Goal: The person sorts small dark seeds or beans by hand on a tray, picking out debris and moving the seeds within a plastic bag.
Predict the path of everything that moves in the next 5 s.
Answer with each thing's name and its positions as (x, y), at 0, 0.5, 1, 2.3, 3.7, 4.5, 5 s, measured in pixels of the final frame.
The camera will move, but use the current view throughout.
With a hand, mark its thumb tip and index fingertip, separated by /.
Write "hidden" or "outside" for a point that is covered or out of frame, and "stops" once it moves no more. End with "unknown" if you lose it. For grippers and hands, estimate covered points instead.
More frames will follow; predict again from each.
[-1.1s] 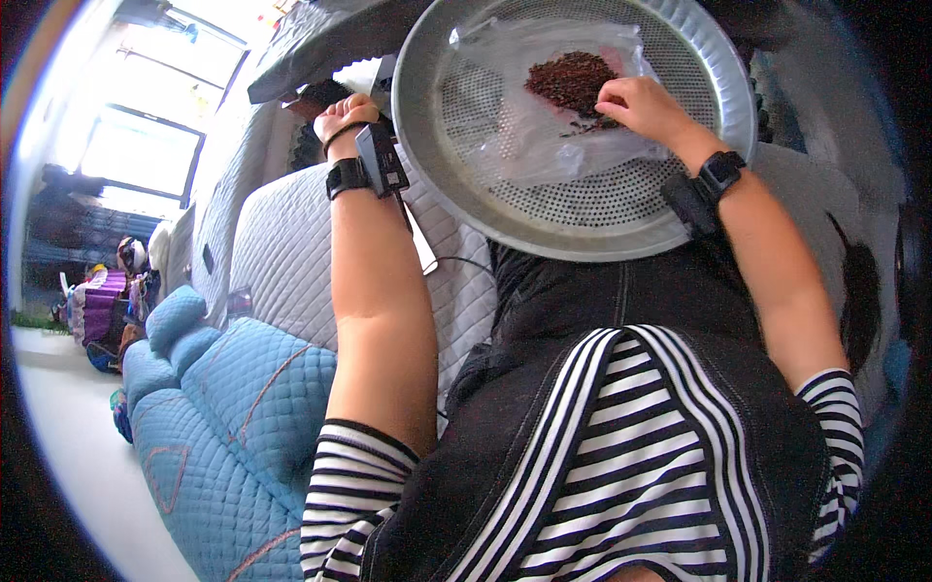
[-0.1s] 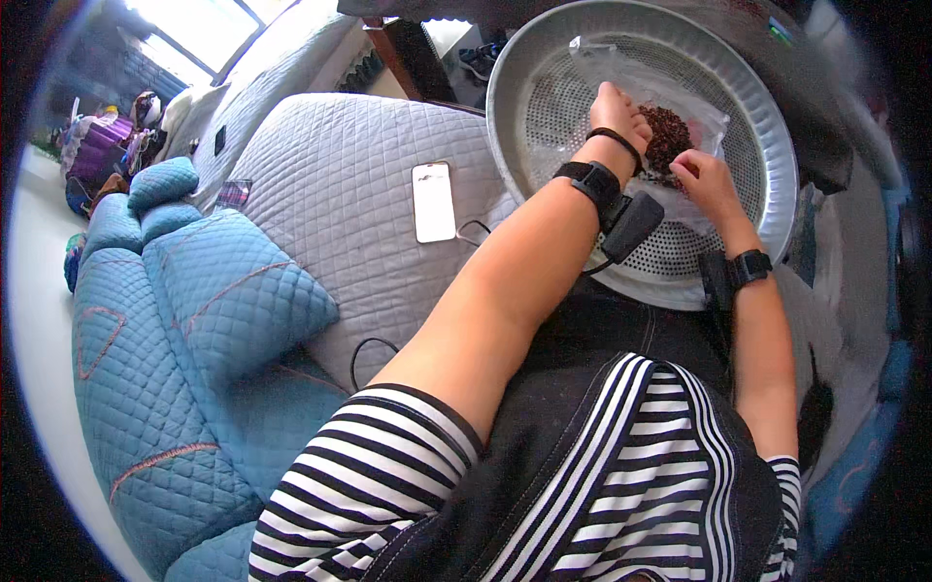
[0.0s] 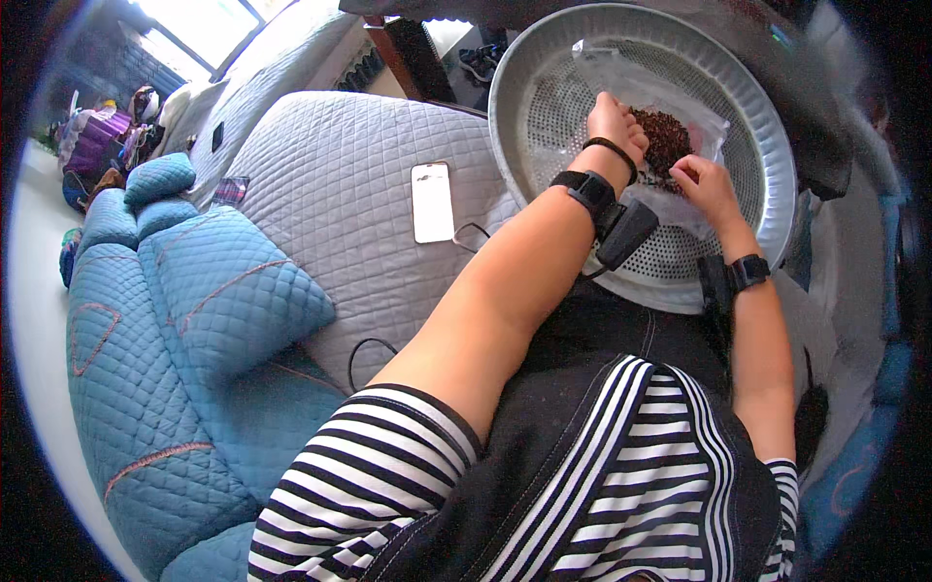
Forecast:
left hand: (615, 99)/(614, 111) (458, 135)/(443, 159) (432, 202)/(434, 196) (462, 124)/(473, 111) (607, 124)/(622, 122) stops
right hand: (676, 169)/(681, 169) (677, 169)/(680, 169) (674, 174)/(678, 173) (672, 176)/(675, 173) (670, 195)/(672, 180) (663, 181)/(660, 184) (669, 180)/(667, 175)

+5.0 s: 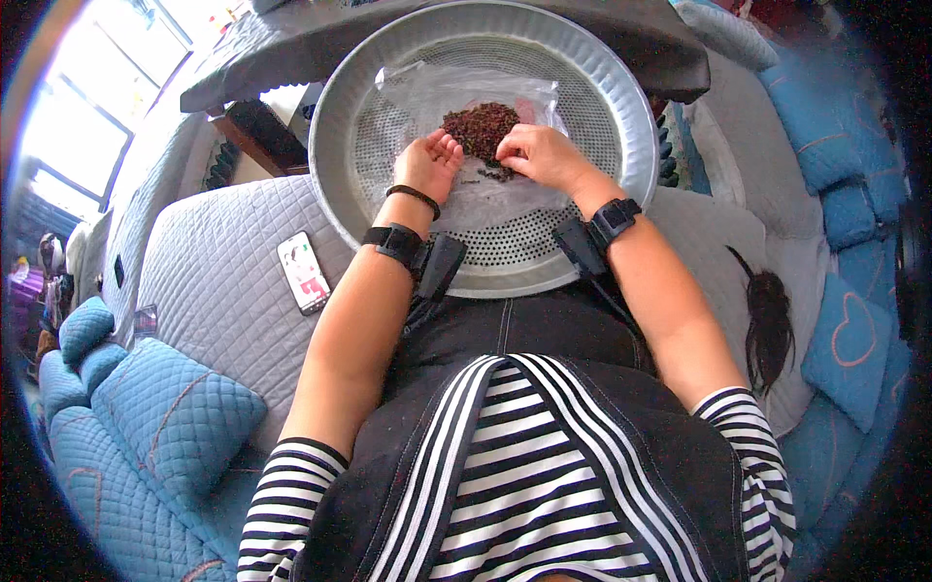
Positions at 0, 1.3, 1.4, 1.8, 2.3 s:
right hand: (505, 161)/(503, 157) (483, 190)/(489, 184) (484, 189)/(490, 184) (487, 177)/(492, 175) (495, 167)/(492, 160)

